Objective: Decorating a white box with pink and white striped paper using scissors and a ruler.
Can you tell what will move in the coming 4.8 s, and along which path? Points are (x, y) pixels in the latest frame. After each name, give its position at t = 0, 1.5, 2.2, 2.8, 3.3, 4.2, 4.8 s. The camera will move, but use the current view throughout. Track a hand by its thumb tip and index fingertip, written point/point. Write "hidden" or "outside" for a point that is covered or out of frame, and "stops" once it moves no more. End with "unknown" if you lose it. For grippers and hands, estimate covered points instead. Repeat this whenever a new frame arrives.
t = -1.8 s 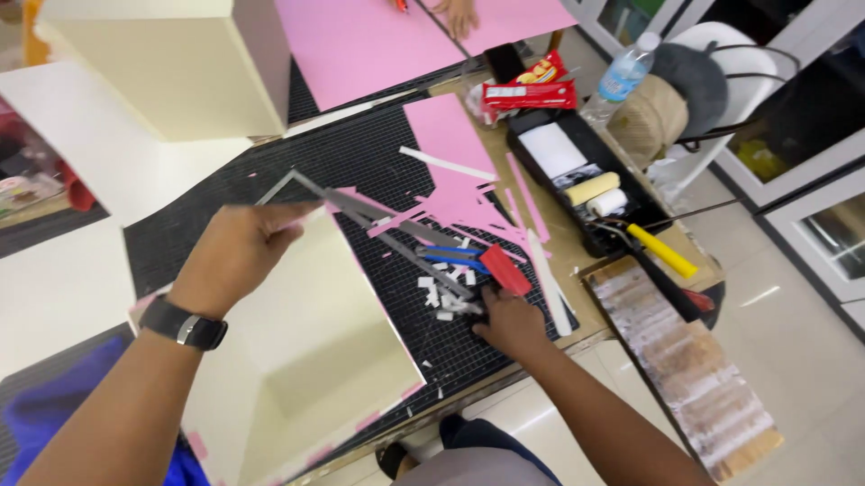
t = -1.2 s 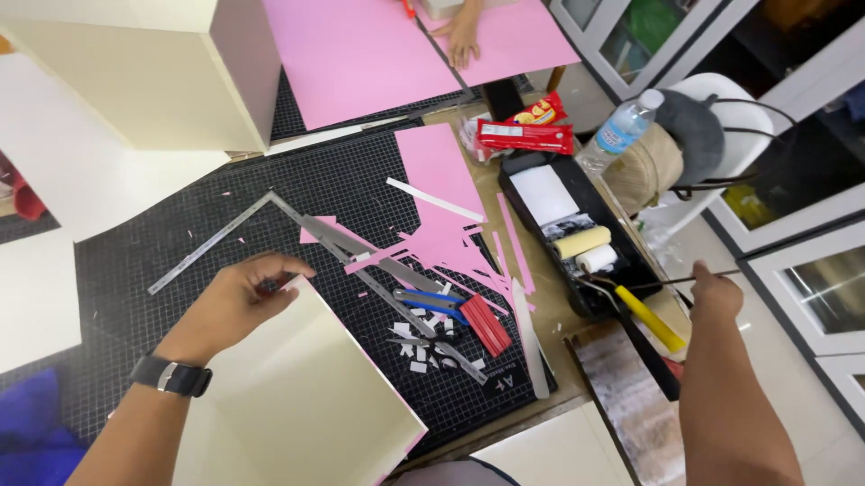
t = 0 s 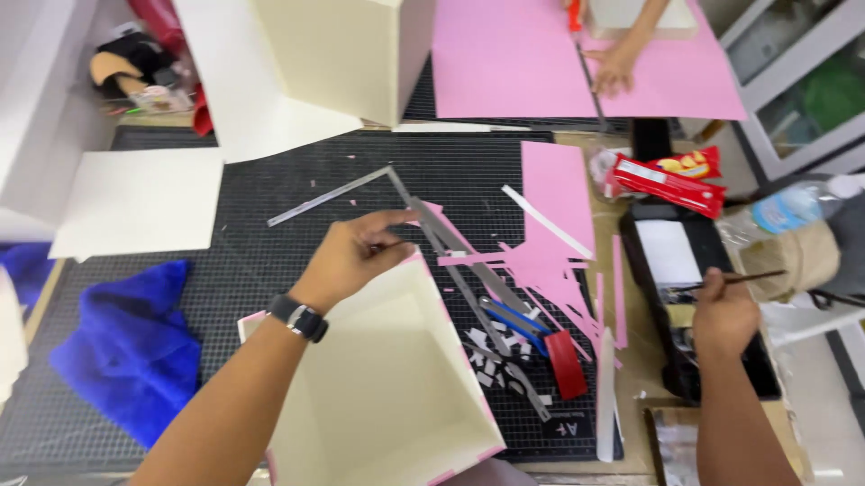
pink and white striped box: (378, 371) (373, 385) (373, 384) (373, 384) (374, 384) (368, 388) (373, 381)
thin long-handled glue brush: (727, 281) (443, 299) (429, 299) (413, 311) (415, 317) (455, 373) outside
left hand: (406, 251)/(417, 218) (382, 216)/(406, 208) (380, 214)/(398, 202) (382, 216)/(402, 205) (385, 217)/(402, 205) (387, 222)/(406, 210) (397, 278)/(422, 212)
right hand: (716, 270)/(712, 278) (465, 266)/(451, 264) (474, 265)/(457, 262) (471, 273)/(457, 270) (490, 270)/(471, 267) (526, 270)/(505, 264) (818, 388)/(798, 400)

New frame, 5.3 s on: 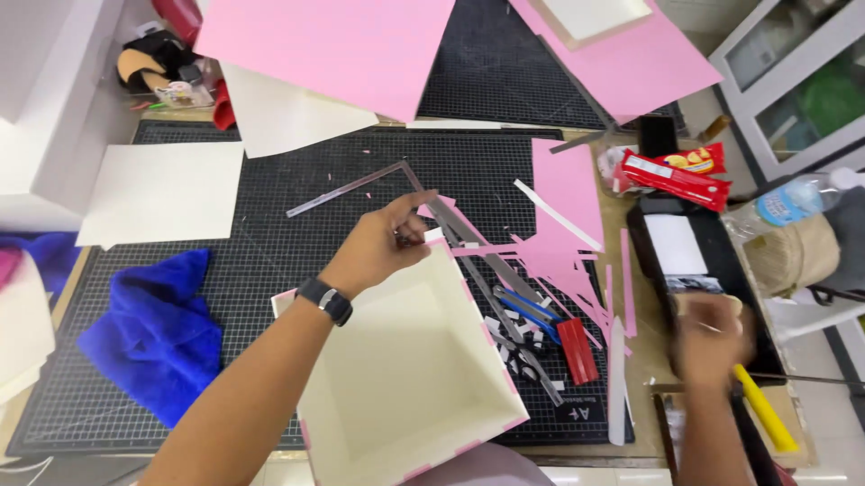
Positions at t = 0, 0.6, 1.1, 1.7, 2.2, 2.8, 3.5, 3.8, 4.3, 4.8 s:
pink and white striped box: (399, 364) (403, 362) (400, 361) (399, 360) (397, 360) (407, 362) (406, 364) (404, 362) (370, 370) (266, 356)
left hand: (425, 250)/(433, 197) (423, 251)/(430, 196) (423, 249)/(431, 197) (422, 249)/(433, 198) (422, 242)/(456, 220) (432, 243)/(453, 169) (431, 244)/(438, 168) (431, 252)/(440, 165) (204, 395)/(203, 384) outside
right hand: (687, 322)/(687, 308) (453, 251)/(442, 241) (467, 244)/(452, 238) (461, 243)/(448, 238) (448, 267)/(453, 250) (449, 267)/(453, 251) (449, 265)/(454, 250) (448, 265)/(452, 251) (434, 435)/(413, 378) (329, 390)/(331, 346)

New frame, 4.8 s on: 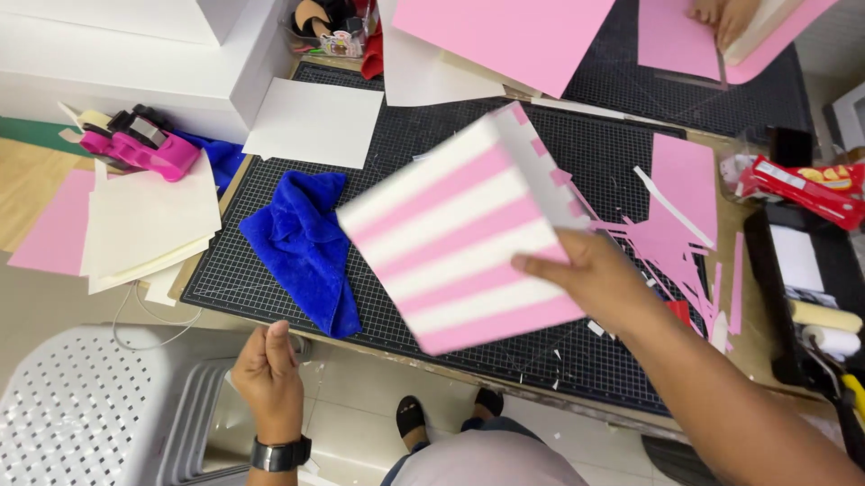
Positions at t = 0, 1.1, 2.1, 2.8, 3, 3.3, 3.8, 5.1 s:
pink and white striped box: (459, 232) (445, 218) (448, 218) (451, 213) stops
white bone folder: (719, 335) (719, 335) (598, 327) (478, 334) (479, 335) (483, 322) (482, 314) (478, 331)
left hand: (281, 322)/(289, 363) (454, 211)/(464, 179) (443, 190)/(447, 166) (448, 186)/(448, 160) stops
right hand: (518, 264)/(508, 239) (636, 327)/(640, 321) (619, 361)/(613, 345) (492, 343)/(477, 323) (493, 342)/(478, 323) (498, 332)/(483, 311) (496, 328)/(480, 306) (489, 338)/(474, 319)

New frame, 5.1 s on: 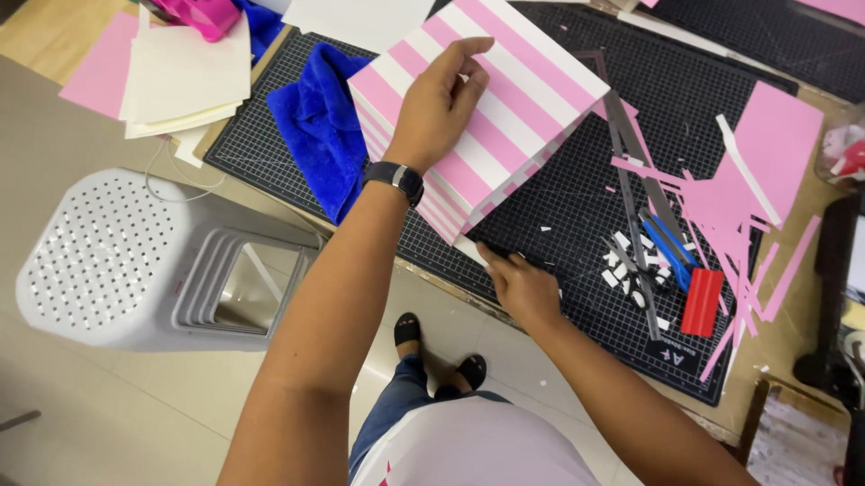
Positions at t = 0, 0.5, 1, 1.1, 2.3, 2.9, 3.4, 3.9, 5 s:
pink and white striped box: (476, 111) (471, 95) (480, 112) (474, 131) (493, 162) (485, 159) (482, 159) (479, 160) (486, 167)
white bone folder: (481, 258) (540, 251) (657, 234) (633, 229) (619, 233) (613, 144) (645, 118) (628, 122) (614, 156)
left hand: (480, 75)/(487, 45) (532, 145)/(577, 82) (390, 105)/(378, 8) (391, 135)/(372, 46) (485, 233)/(447, 151) (530, 284)/(519, 257) (529, 283)/(521, 252) (527, 289)/(522, 243) (607, 125)/(680, 62)
right hand: (490, 267)/(480, 245) (540, 278)/(548, 245) (657, 286)/(668, 242) (645, 278)/(644, 230) (619, 232)/(630, 207) (606, 183)/(620, 148) (630, 171)/(649, 133) (648, 164)/(657, 125) (575, 161)/(610, 144)

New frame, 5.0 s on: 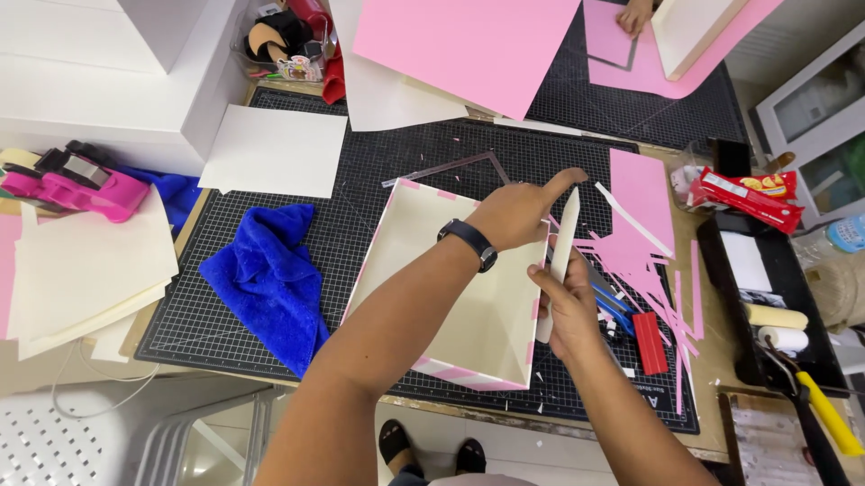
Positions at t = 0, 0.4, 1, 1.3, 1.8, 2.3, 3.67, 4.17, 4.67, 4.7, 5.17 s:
pink and white striped box: (453, 286) (451, 283) (452, 283) (455, 286) (455, 286) (458, 285) (463, 274) (463, 274) (459, 287) (456, 285) (471, 261)
white bone folder: (561, 257) (559, 255) (547, 227) (569, 205) (492, 182) (403, 138) hidden (680, 331) (683, 369) stops
left hand: (541, 227)/(581, 175) (542, 227)/(576, 166) (453, 226)/(454, 160) (370, 211)/(364, 174) (350, 257)/(351, 237) (368, 274)/(364, 255) (183, 408)/(206, 414) (243, 457)/(280, 483) (330, 362)/(325, 328) (331, 360)/(326, 326) (428, 384)/(436, 351)
right hand: (530, 266)/(549, 242) (532, 266)/(550, 244) (570, 258)/(567, 227) (580, 247)/(584, 217) (525, 212)/(518, 181) (426, 133)/(426, 152) unknown

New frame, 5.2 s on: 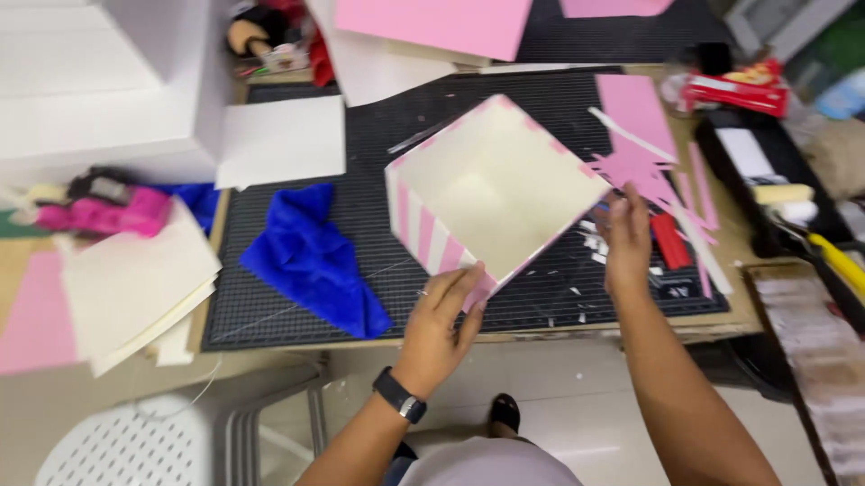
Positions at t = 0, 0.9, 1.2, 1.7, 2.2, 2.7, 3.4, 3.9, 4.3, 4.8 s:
pink and white striped box: (489, 200) (515, 208) (528, 208) (531, 211) (530, 207) (527, 208) (535, 212) (546, 212) stops
white bone folder: (703, 251) (731, 217) (677, 214) (664, 227) (667, 217) (670, 215) (659, 145) (633, 112) (627, 131) (635, 126)
left hand: (481, 301)/(483, 268) (608, 241)/(610, 232) (621, 242)/(635, 217) (614, 228)/(624, 192) (605, 226)/(618, 191) (604, 225)/(618, 194) (615, 251)/(635, 224) (615, 264)/(634, 244) stops
right hand: (619, 211)/(632, 191) (711, 254)/(723, 243) (645, 254)/(662, 220) (625, 265)/(656, 229) (638, 259)/(672, 224) (643, 261)/(670, 228) (670, 174)/(660, 158) (629, 154)/(617, 135) (626, 165)/(613, 149) (622, 165)/(609, 149)

